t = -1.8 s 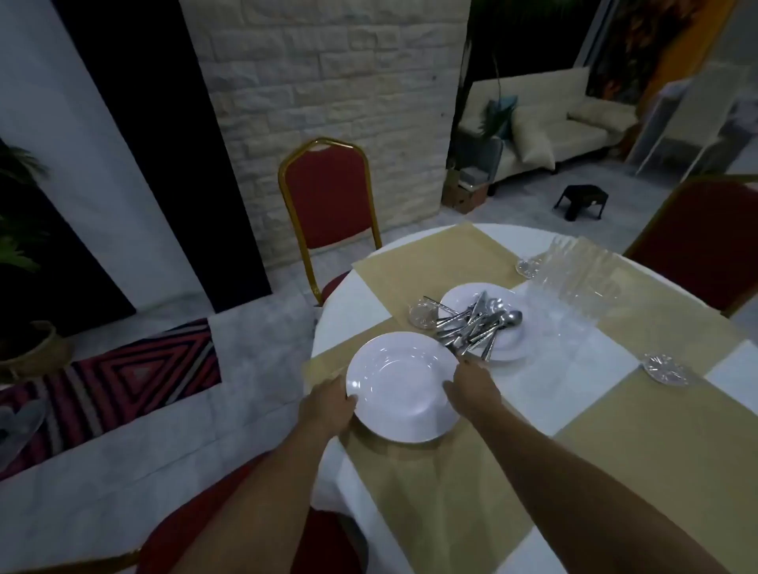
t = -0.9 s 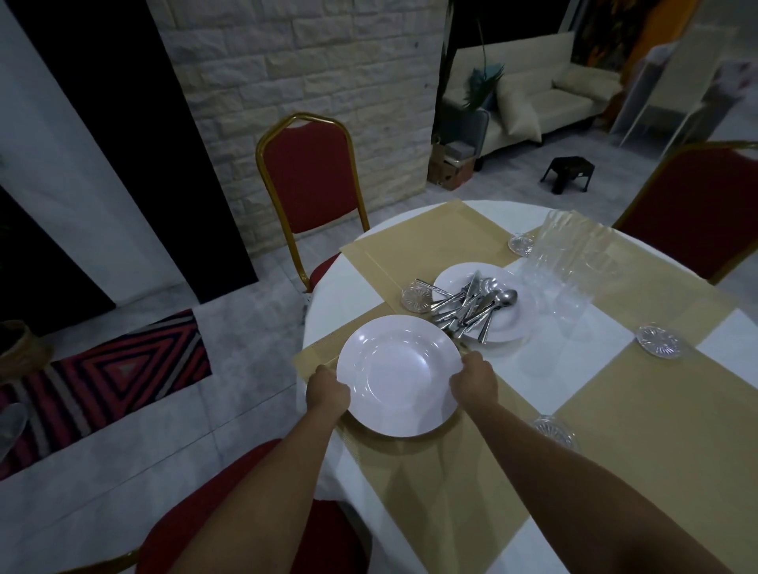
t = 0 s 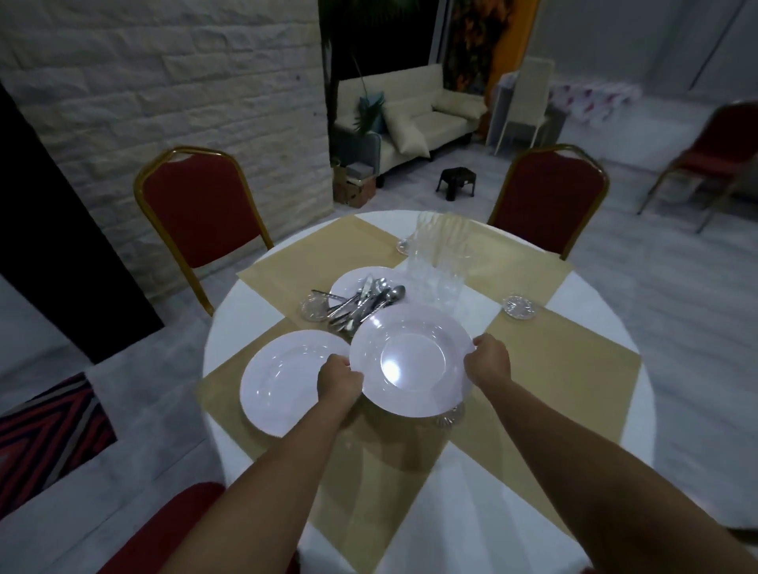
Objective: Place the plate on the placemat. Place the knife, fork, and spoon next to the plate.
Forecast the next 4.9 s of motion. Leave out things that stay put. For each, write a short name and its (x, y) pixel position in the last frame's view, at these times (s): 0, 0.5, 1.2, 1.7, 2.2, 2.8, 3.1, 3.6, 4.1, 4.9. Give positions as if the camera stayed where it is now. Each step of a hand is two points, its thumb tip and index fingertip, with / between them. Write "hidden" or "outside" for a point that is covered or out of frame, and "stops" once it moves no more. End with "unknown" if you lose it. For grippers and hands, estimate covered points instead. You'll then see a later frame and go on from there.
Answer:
white plate: (412, 359) (523, 360) (551, 360) stops
left hand: (358, 376)/(356, 370) (476, 368)/(469, 362) (514, 369)/(502, 361) (510, 368)/(504, 360) (452, 346)/(441, 331) (354, 320)/(355, 315) (342, 303)/(343, 298) (346, 295)/(344, 297) (339, 297)/(336, 301) (338, 295)/(337, 298)
right hand: (478, 355)/(476, 346) (592, 361)/(585, 354) (599, 359)/(600, 353) (601, 359)/(595, 361) (547, 334)/(544, 318) (423, 317)/(419, 315) (397, 307)/(392, 310) (384, 303)/(382, 301) (368, 295)/(370, 299) (366, 300)/(371, 303)

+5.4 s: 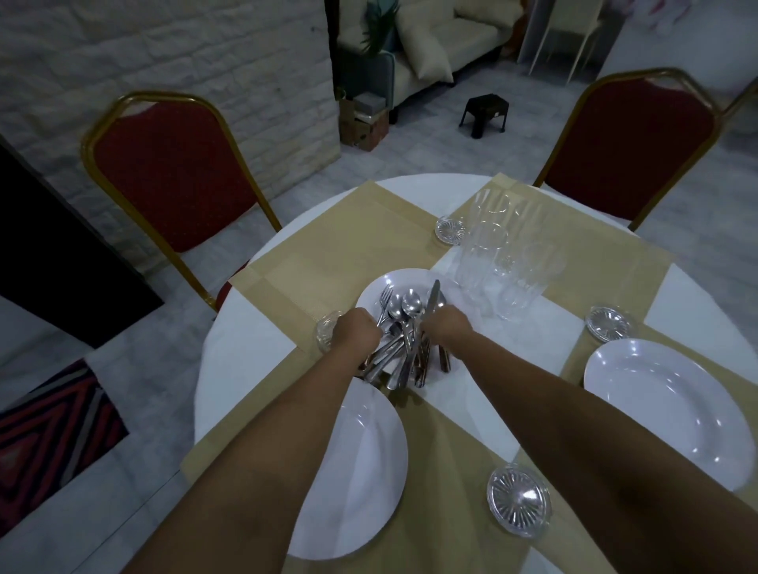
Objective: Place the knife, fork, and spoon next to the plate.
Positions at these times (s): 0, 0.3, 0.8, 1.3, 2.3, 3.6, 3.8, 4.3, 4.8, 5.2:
steel table knife: (437, 324) (461, 338) (479, 343) (480, 349) (567, 423) (666, 527) (671, 531) (681, 530) (671, 521) (673, 518)
steel fork: (379, 317) (384, 321) (393, 327) (401, 333) (461, 408) outside stops
steel spoon: hidden (401, 330) (418, 333) (416, 330) (479, 417) outside outside stops
left hand: (376, 332)/(376, 336) (411, 339)/(402, 341) (399, 330)/(400, 328) (392, 326)/(392, 327) (479, 414)/(462, 406) outside/(660, 573) outside/(655, 570) outside/(645, 570) outside outside
right hand: (426, 320)/(427, 322) (463, 333)/(461, 339) (479, 343)/(472, 348) (478, 352)/(476, 358) (550, 411)/(567, 424) (665, 518)/(649, 524) (668, 517)/(665, 532) (669, 516)/(655, 510) (667, 506)/(650, 503) (659, 503)/(646, 497)

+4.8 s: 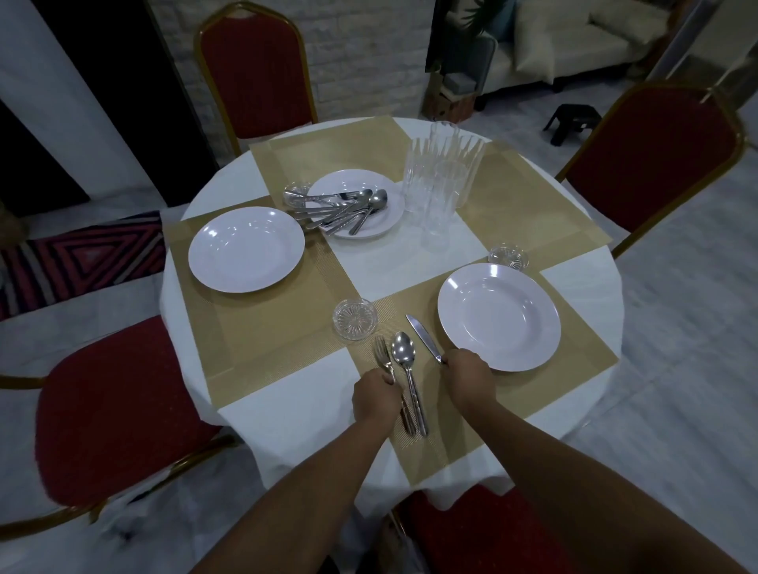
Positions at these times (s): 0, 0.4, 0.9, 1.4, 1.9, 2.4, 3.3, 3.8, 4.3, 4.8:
steel spoon: (411, 381) (411, 381) (411, 381) (415, 381) (421, 368) stops
left hand: (393, 385)/(396, 382) (397, 385)/(396, 381) (400, 385)/(400, 381) (396, 384)/(390, 374) (402, 383)/(395, 361) (391, 401)/(383, 378) (393, 394)/(376, 369) (388, 399)/(372, 384) (392, 402)/(380, 370) (389, 400)/(372, 378)
right hand: (453, 363)/(447, 364) (449, 360)/(448, 360) (449, 360)/(447, 361) (427, 374)/(425, 382) (427, 366)/(424, 374) (460, 367)/(465, 347) (476, 383)/(483, 364) (421, 393)/(422, 385) (420, 402)/(421, 392) (421, 405)/(422, 390)

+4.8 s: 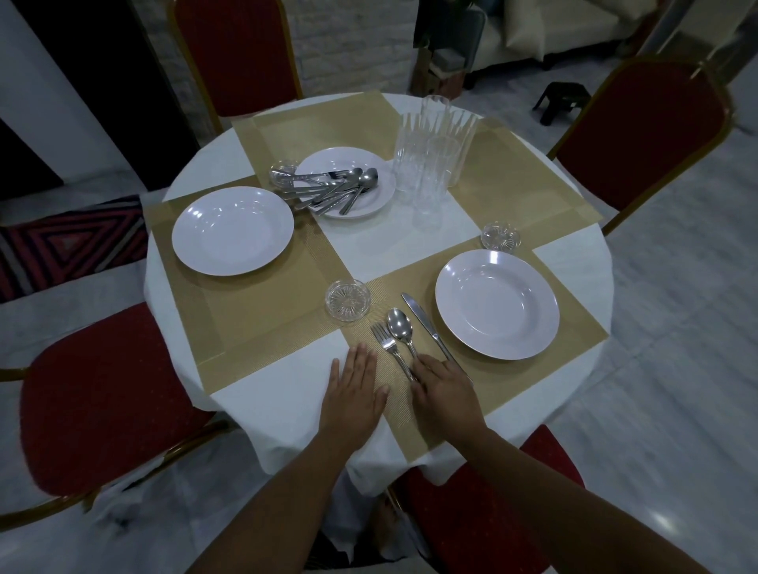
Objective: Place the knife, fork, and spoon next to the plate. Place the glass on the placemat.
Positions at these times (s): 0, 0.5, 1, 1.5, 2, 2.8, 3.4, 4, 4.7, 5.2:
tall clear glass: (431, 181) (431, 181) (431, 181) (431, 181) (431, 181) (437, 173) (464, 164) (518, 201) (519, 209) (519, 211)
left hand: (384, 379)/(367, 359) (387, 381)/(369, 356) (387, 388)/(371, 347) (354, 351)/(343, 350) (338, 261)/(324, 237) (378, 249)/(368, 225) (410, 239)/(400, 224) (430, 248)/(418, 230) stops
right hand: (416, 384)/(417, 369) (416, 384)/(417, 368) (420, 378)/(417, 374) (421, 341)/(419, 344) (406, 227)/(438, 201) (422, 170)/(453, 172) (447, 161)/(474, 164) (506, 197)/(536, 195) (504, 207)/(536, 208) (501, 212)/(537, 211)

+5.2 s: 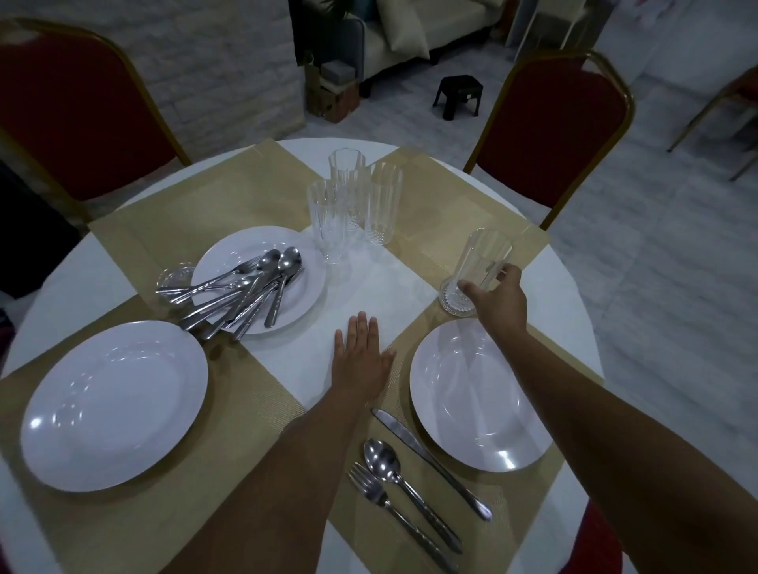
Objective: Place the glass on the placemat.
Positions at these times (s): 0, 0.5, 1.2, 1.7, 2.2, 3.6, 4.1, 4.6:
steel spoon: hidden hidden hidden hidden hidden (245, 281) (241, 268) (231, 268)
left hand: (391, 345)/(369, 316) (338, 355)/(326, 323) (249, 409)/(238, 368) (188, 359)/(189, 322) (183, 330)/(184, 300) (228, 274)/(228, 267) (252, 281)/(243, 276) (230, 270)/(229, 275)
right hand: (461, 282)/(497, 268) (429, 337)/(442, 313) (328, 399)/(344, 395) (272, 365)/(293, 363) (256, 331)/(275, 331) (293, 295)/(297, 292) stops

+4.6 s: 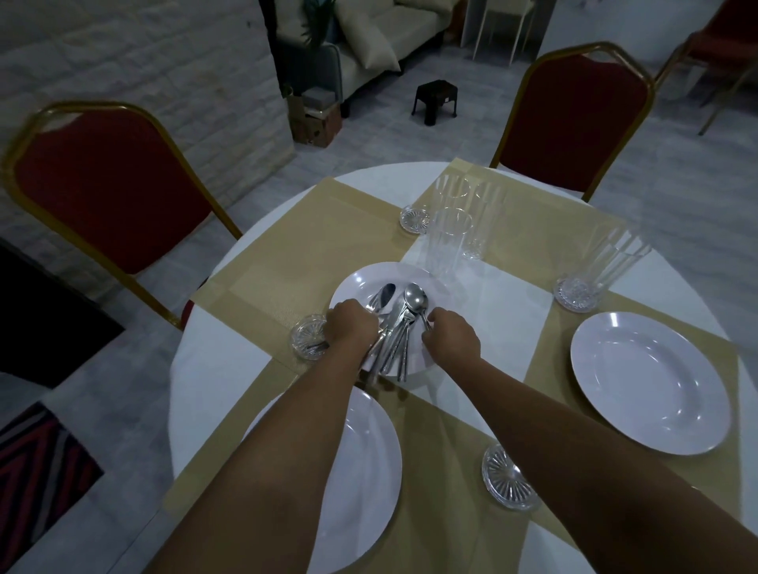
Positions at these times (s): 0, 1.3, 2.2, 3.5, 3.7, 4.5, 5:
white plate: (320, 476) (320, 476) (320, 476) (351, 491) (362, 500) (396, 523) (399, 528)
steel table knife: (387, 331) (383, 334) (383, 350) (416, 491) (431, 505) (470, 536) (385, 495)
steel spoon: (367, 314) (344, 318) (296, 344) (262, 447) (273, 451) (306, 457) (288, 448)
left hand: (366, 316)/(361, 320) (334, 322)/(337, 306) (291, 357)/(300, 343) (258, 460)/(266, 443) (271, 463)/(281, 444) (304, 463)/(306, 444) (292, 454)/(293, 436)
right hand: (434, 329)/(433, 321) (388, 330)/(394, 333) (388, 343)/(381, 350) (421, 461)/(421, 464) (437, 474)/(435, 473) (473, 498)/(467, 498) (396, 451)/(388, 462)

